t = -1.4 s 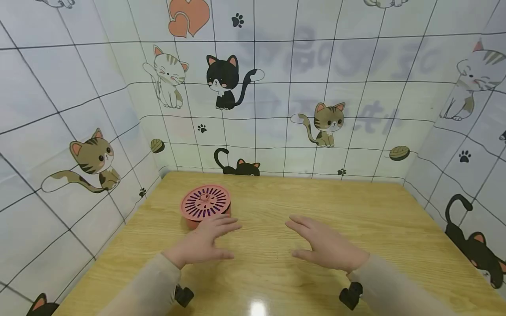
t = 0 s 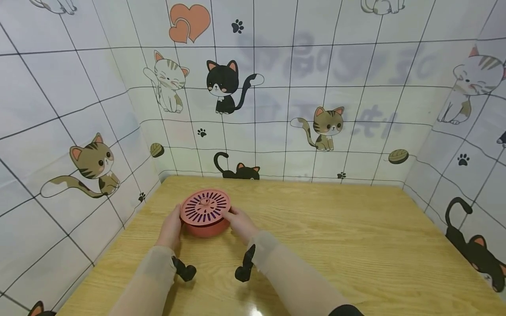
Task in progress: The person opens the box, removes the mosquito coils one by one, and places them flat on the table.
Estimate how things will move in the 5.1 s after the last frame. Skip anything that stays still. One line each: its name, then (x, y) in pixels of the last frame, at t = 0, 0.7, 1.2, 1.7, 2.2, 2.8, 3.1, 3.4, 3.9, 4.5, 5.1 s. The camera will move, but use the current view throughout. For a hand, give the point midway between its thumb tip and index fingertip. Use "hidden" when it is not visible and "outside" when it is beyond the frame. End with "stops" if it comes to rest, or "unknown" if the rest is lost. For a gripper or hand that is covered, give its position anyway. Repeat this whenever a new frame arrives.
round pink box base: (206, 223) (236, 224) (266, 226) (281, 229) stops
pink slotted lid: (206, 207) (236, 209) (266, 210) (281, 212) (282, 212) (282, 213) (285, 213) (285, 212) (284, 212) (245, 203) (220, 221)
left hand: (185, 202) (217, 206) (246, 211) (260, 215) (258, 215) (281, 204) (287, 206) (287, 206) (286, 205) (248, 196) (220, 213)
right hand: (226, 208) (259, 208) (291, 209) (307, 211) (310, 213) (305, 219) stops

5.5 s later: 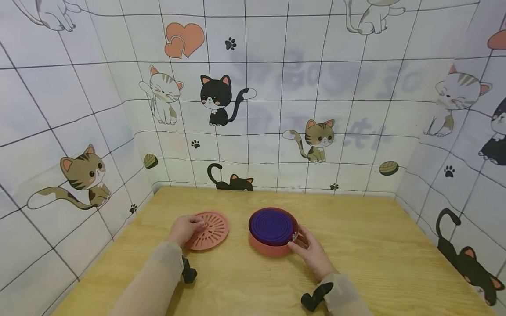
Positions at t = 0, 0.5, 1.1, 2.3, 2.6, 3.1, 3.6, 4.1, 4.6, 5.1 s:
left hand: (207, 224) (204, 224) (234, 216) (258, 232) stops

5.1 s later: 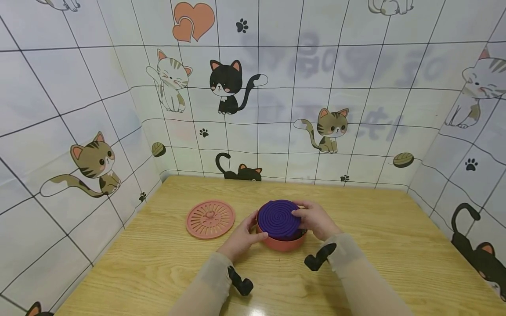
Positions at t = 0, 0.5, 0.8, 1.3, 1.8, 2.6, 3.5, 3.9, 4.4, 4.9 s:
purple mosquito coil: (279, 218) (279, 219) (279, 219) (291, 208) (315, 195) (322, 210) stops
right hand: (295, 207) (297, 211) (298, 212) (310, 203) (333, 195) (341, 213) (338, 214) (338, 215) (337, 214) (332, 208)

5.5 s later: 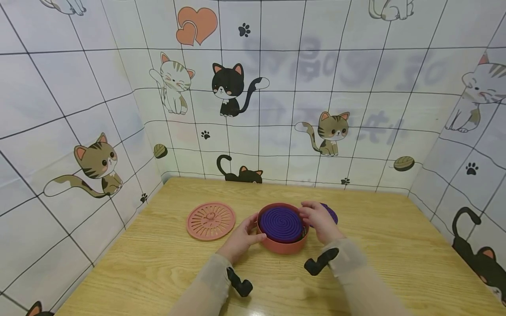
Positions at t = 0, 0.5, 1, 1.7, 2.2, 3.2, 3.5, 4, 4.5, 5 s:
right hand: (305, 205) (298, 210) (298, 212) (296, 213) (294, 211) (297, 211) (297, 211) stops

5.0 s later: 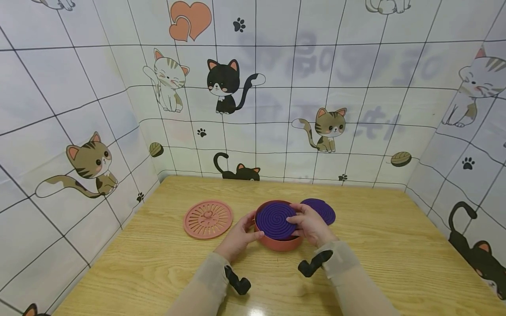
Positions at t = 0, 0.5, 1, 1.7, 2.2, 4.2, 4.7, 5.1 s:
purple mosquito coil: (277, 220) (277, 221) (279, 219) (292, 208) (319, 203) (355, 217) stops
right hand: (292, 212) (291, 212) (295, 211) (308, 205) (337, 202) (365, 226) (365, 227) unknown

